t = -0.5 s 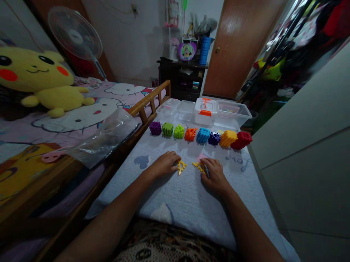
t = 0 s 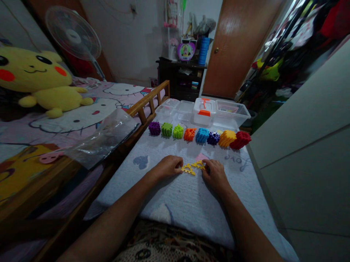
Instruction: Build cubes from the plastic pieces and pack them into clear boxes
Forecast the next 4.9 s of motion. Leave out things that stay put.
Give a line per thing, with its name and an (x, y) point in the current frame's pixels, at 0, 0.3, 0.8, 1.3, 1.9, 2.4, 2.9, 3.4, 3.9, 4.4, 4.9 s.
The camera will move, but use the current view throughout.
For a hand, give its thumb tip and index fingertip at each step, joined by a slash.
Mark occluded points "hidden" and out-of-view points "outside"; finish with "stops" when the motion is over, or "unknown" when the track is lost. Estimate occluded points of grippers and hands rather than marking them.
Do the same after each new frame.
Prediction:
yellow plastic piece: (188, 170) (190, 168) (188, 169) (189, 169) (189, 168) (213, 147) (207, 158) (201, 162) (200, 163) (205, 160) (229, 135)
yellow plastic piece: (198, 164) (197, 161) (189, 166) (189, 167) (189, 167) (214, 146) (208, 157) (201, 161) (201, 162) (205, 159) (230, 134)
left hand: (180, 171)/(181, 169) (185, 171)/(186, 168) (183, 170)/(185, 167) (183, 169)/(183, 168) (182, 169)/(182, 170) (204, 148)/(203, 147) (201, 158)/(199, 158) (194, 161)/(194, 161) (194, 162)/(194, 163) (192, 162)/(195, 159) (191, 162)/(195, 161)
right hand: (205, 170)/(201, 163) (203, 168)/(201, 167) (192, 173)/(192, 172) (194, 174)/(196, 175) (195, 172)/(195, 173) (210, 163)/(209, 163) (216, 161)/(216, 158) (207, 167)/(206, 167) (206, 167)/(205, 167) (212, 166)/(211, 166) (234, 139)/(234, 141)

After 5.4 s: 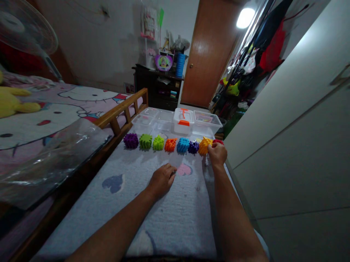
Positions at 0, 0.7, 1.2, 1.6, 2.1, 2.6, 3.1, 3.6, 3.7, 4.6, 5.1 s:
small clear plastic box: (142, 122) (142, 122) (142, 122) (142, 122) (142, 122) (142, 122) (142, 123) (142, 116) (140, 110) (160, 171) (163, 168)
left hand: (173, 175)/(177, 174) (173, 175)/(177, 174) (173, 175)/(176, 173) (173, 174)/(175, 172) (153, 135)/(156, 133) (141, 128)/(146, 124) (141, 127)/(144, 127) (141, 118)/(141, 121) (139, 114)/(139, 117) (151, 180)/(153, 181) (143, 176)/(157, 164)
right hand: (210, 145)/(210, 147) (206, 149)/(205, 150) (186, 169)/(184, 171) (187, 169)/(185, 170) (186, 169)/(185, 171) (187, 168)/(185, 171) (157, 163)/(153, 161) (157, 164)/(154, 162) (157, 164)/(154, 162) (175, 173)/(170, 171) (178, 175)/(175, 176)

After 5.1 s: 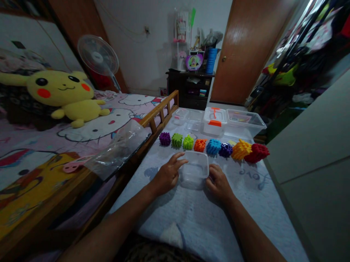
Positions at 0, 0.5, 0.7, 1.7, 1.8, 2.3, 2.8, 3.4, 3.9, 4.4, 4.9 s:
purple stack of plastic pieces: (165, 139) (165, 139) (165, 139) (167, 140) (167, 140) (165, 140) (193, 160) (199, 167) (198, 171) (199, 173) (199, 174)
small clear plastic box: (194, 169) (196, 171) (197, 172) (197, 171) (197, 171) (197, 171) (198, 172) stops
left hand: (175, 172)/(187, 164) (180, 173)/(188, 160) (168, 148)/(171, 133) (166, 146)/(172, 134) (165, 146)/(172, 134) (164, 146)/(169, 133) (187, 169)/(202, 154) (192, 172)/(206, 167) (194, 176)/(205, 170) (196, 179)/(209, 173) (193, 177)/(206, 174)
right hand: (208, 178)/(205, 178) (206, 175)/(205, 159) (206, 174)/(205, 160) (207, 175)/(203, 163) (207, 175)/(202, 163) (207, 179)/(205, 160) stops

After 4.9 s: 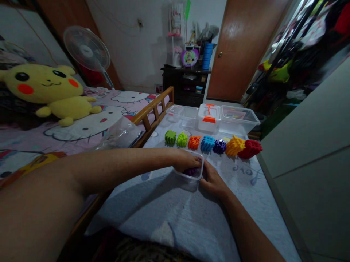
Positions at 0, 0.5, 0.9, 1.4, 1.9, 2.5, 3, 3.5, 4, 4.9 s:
left hand: (186, 174)/(200, 171) (184, 173)/(197, 171) (182, 173)/(200, 169) (177, 173)/(196, 171) (179, 171)/(197, 174) (183, 169)/(198, 171) (184, 165)/(197, 169) (191, 168)/(198, 171) (187, 167)/(196, 170) (192, 174)/(194, 173)
right hand: (199, 178)/(197, 157) (200, 179)/(196, 157) (196, 181)/(198, 157) stops

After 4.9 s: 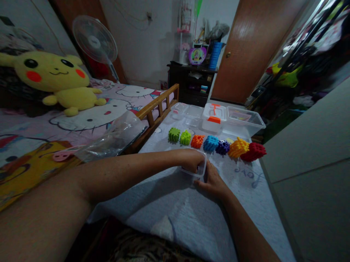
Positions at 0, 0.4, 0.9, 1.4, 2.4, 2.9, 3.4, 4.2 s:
purple stack of plastic pieces: (196, 170) (191, 169) (191, 169) (190, 166) (157, 158) (151, 158) (150, 158) (141, 158)
small clear plastic box: (192, 169) (192, 169) (192, 169) (190, 167) (156, 160) (149, 160) (146, 163) (140, 159)
left hand: (195, 172)/(196, 172) (199, 168)/(200, 171) (200, 169)/(202, 170) (182, 149)/(182, 148) (146, 154)/(148, 148) (140, 152)/(143, 149) (139, 152)/(141, 152) (130, 152)/(133, 154)
right hand: (195, 181)/(200, 156) (196, 180)/(200, 156) (195, 180)/(201, 155) (195, 181)/(202, 155) (194, 179)/(198, 157) (195, 178)/(198, 157) (172, 173)/(173, 154) (150, 172)/(157, 149)

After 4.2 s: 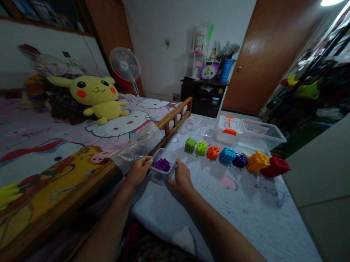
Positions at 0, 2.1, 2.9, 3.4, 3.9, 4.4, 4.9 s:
clear plastic lid: (193, 122) (193, 122) (201, 121) (210, 119) (224, 183) (221, 182) (221, 182)
right hand: (168, 180)/(175, 158) (200, 132)/(195, 127) (197, 130)/(192, 123) (212, 127)/(209, 123) (242, 180)/(238, 178) (239, 179)/(232, 177) unknown

